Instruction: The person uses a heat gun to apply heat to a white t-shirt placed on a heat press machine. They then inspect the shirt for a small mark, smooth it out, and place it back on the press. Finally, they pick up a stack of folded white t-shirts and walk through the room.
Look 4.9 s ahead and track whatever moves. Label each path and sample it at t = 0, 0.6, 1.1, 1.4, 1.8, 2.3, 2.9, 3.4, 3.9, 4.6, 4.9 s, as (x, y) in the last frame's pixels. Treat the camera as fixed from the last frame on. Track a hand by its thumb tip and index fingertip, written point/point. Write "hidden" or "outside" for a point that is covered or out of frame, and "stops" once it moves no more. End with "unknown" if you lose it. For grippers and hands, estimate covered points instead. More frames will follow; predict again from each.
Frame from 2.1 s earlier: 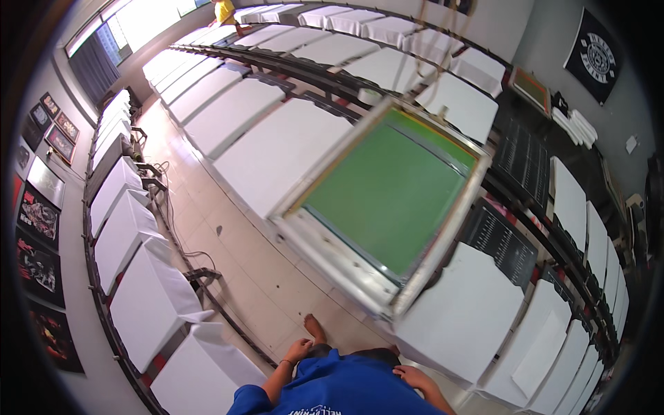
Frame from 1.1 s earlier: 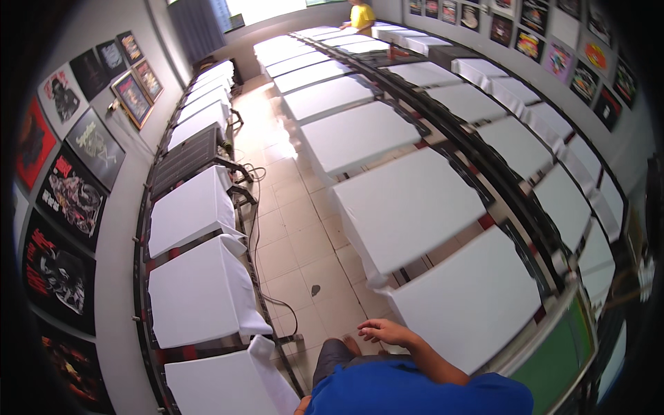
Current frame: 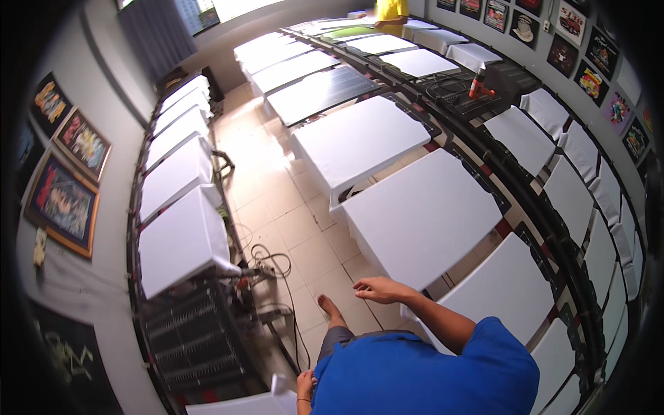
left hand: (310, 368)/(314, 370) (348, 175)/(344, 159) (370, 124)/(368, 112) (378, 118)/(377, 107) (376, 119)/(375, 109) (382, 101)/(385, 103) (393, 87)/(394, 85) (385, 87)/(393, 96) (422, 87)/(427, 90) (458, 98)/(457, 100) (463, 83)/(464, 87)
right hand: (357, 292)/(358, 286) (351, 187)/(354, 190) (421, 117)/(425, 119) (454, 113)/(455, 118) (451, 94)/(454, 94) (421, 69)/(424, 72) (362, 95)/(360, 103) (356, 74)/(354, 97) (252, 130)/(280, 131) (361, 121)/(351, 128) (371, 200)/(358, 194)

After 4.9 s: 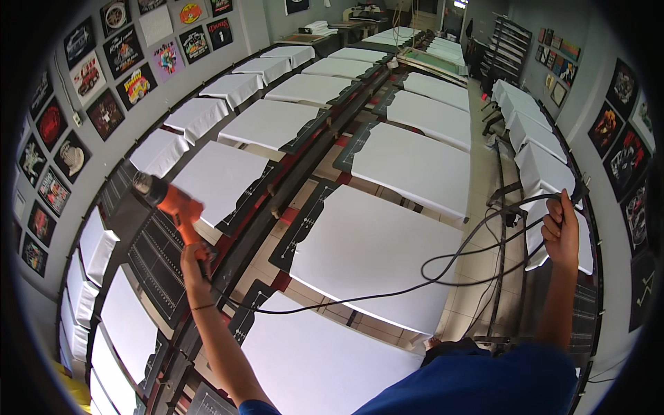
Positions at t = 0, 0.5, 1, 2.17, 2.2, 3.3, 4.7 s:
orange heat gun: (178, 205) (444, 148) (529, 136) (509, 66) (508, 64) (491, 51) (480, 44)
extension cord with white socket: hidden hidden hidden (425, 44) (425, 44) (422, 34) (457, 37)
left hand: (194, 243)/(198, 244) (460, 201)/(449, 193) (529, 171)/(528, 170) (426, 50)/(414, 42) (423, 47)/(411, 39) (410, 19)/(407, 23) (446, 30)/(446, 33)
right hand: (568, 190)/(562, 210) (550, 202)/(546, 211) (531, 176)/(526, 172) (512, 80)/(512, 82) (511, 78)/(511, 80) (495, 61)/(494, 62) (481, 51)/(480, 51)

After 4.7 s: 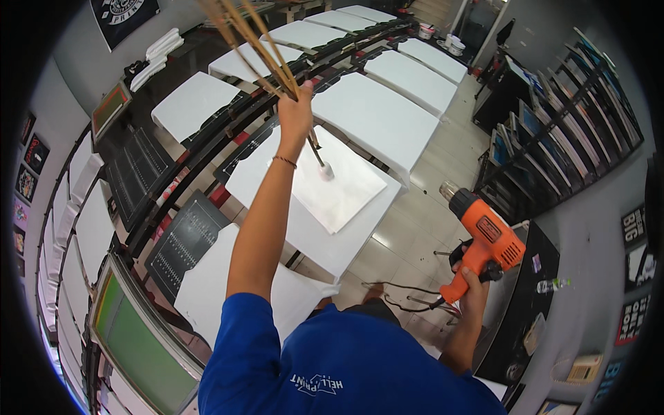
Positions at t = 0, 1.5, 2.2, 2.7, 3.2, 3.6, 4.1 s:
orange heat gun: (490, 237) (410, 132) stops
extension cord with white socket: (326, 170) (322, 197) (323, 197) (330, 197) (342, 188) (350, 190) (342, 196)
left hand: (306, 83)/(306, 98) (310, 178)/(317, 176) (298, 184)/(315, 179) (313, 189)/(320, 185) (328, 177)/(333, 177) (343, 171)/(348, 169) (341, 176)/(343, 171)
right hand: (464, 269)/(471, 247) (436, 151)/(436, 162) (351, 213)/(352, 204) (345, 216)/(349, 212) (358, 204)/(359, 206) (371, 199)/(370, 202) (382, 172)/(375, 176)

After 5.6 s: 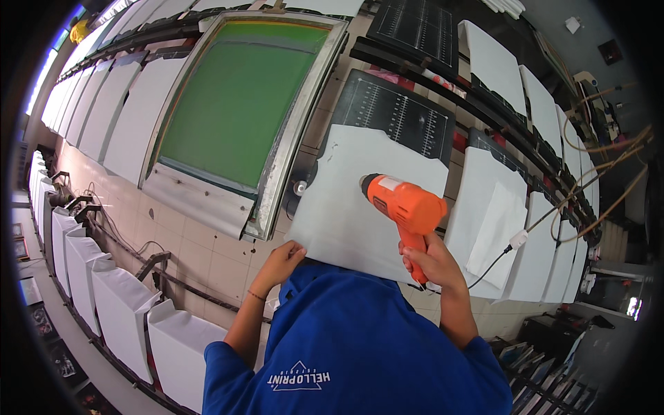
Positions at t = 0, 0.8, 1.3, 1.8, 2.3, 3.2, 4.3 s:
orange heat gun: (407, 205) (385, 146) (377, 148) (377, 147) (378, 147) (373, 146) (372, 156)
left hand: (305, 252)/(302, 252) (282, 320)/(287, 308) (287, 312)/(289, 303) stops
right hand: (407, 250)/(403, 232) (380, 196)/(378, 184) (373, 195)/(370, 184) (372, 195)/(370, 184) (374, 194)/(371, 183) (370, 195)/(367, 182) (369, 206)/(367, 193)

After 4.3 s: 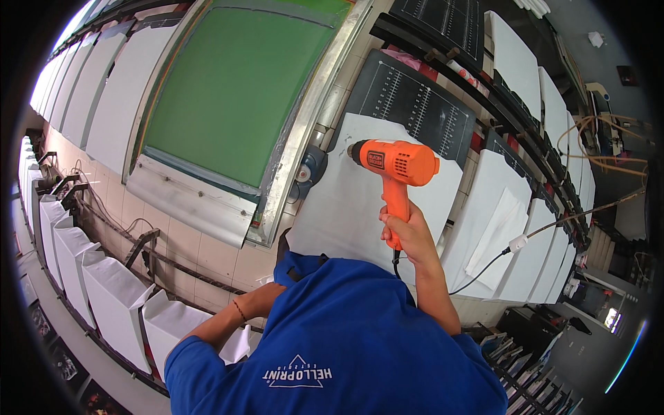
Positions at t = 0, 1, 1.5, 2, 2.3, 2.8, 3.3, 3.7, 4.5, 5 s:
orange heat gun: (396, 166) (404, 159) (407, 156) (405, 157) (403, 159) (402, 157) (400, 163) (396, 174) (405, 166) (410, 162)
right hand: (386, 219)/(383, 201) (391, 211)/(388, 192) (393, 206)/(390, 187) (392, 208)/(389, 189) (392, 210)/(388, 191) (391, 209)/(387, 189) (390, 216)/(386, 199) (387, 228)/(382, 210) (392, 217)/(389, 197) (395, 213)/(392, 193)

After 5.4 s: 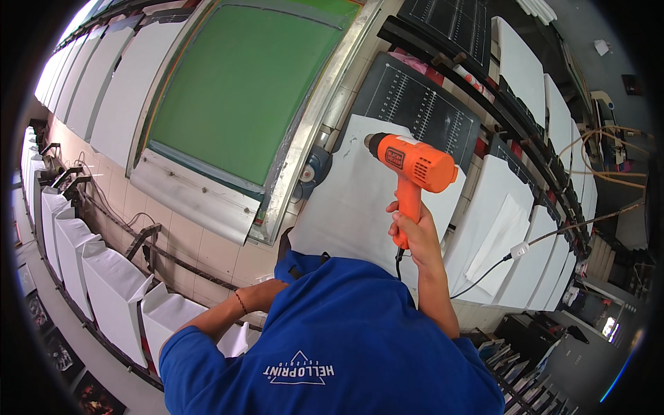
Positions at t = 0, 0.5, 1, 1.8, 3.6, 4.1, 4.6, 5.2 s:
orange heat gun: (413, 166) (406, 169) (398, 181) (403, 174) (404, 175) (408, 176) (409, 173) (415, 165)
right hand: (397, 216)/(396, 197) (393, 220)/(390, 201) (386, 234)/(384, 216) (390, 225)/(388, 206) (394, 225)/(389, 207) (400, 225)/(393, 209) (397, 221)/(391, 204) (398, 212)/(395, 194)

